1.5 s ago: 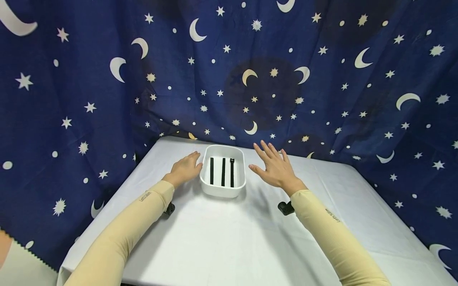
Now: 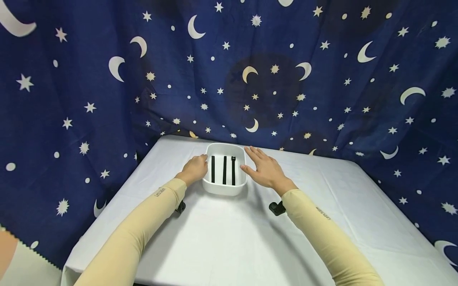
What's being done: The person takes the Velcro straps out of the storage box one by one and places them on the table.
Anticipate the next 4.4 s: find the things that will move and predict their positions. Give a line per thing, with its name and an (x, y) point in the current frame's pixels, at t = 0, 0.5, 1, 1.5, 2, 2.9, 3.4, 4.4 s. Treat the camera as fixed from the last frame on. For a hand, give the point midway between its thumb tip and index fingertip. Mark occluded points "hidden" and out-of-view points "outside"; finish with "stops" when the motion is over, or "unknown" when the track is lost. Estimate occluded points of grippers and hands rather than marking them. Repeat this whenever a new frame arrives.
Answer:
right hand: (251, 156) (244, 158) (236, 159) (229, 161) (226, 163) (225, 166) (223, 169) (222, 172)

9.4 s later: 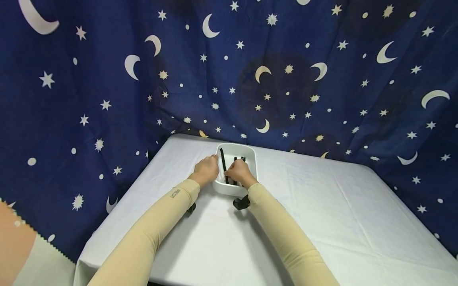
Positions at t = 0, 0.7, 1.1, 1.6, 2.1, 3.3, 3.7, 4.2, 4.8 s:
black Velcro strap: (225, 165) (226, 164) (225, 163) (228, 162) (230, 161) (236, 153) (238, 153) (243, 153) (246, 154)
right hand: (233, 176) (235, 173) (235, 172) (238, 170) (239, 168) (245, 163) (247, 162) (251, 161) (256, 163)

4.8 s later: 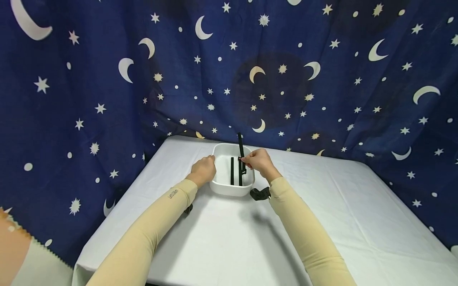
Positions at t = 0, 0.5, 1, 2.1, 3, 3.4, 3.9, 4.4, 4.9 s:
black Velcro strap: (242, 153) (252, 156) (255, 156) (259, 159) (259, 162) (260, 165) (261, 171) (260, 173) (259, 176)
right hand: (252, 163) (261, 165) (264, 165) (269, 167) (268, 170) (268, 172) (269, 178) (268, 181) (268, 183)

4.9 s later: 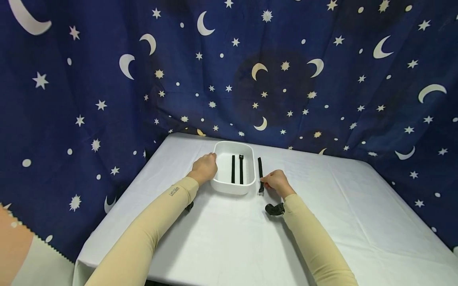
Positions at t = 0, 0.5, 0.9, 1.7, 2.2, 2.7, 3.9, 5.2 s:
right hand: (269, 182) (270, 183) (270, 184) (271, 179) (272, 168) (272, 163) (264, 158) (248, 164)

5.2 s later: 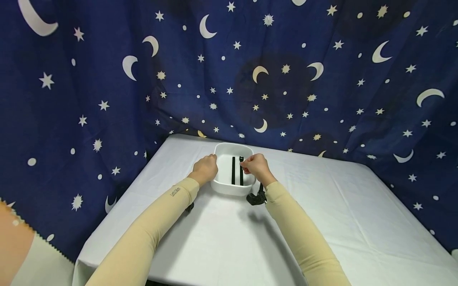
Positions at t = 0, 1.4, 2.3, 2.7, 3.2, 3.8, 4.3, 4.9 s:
right hand: (249, 165) (242, 172) (238, 179) stops

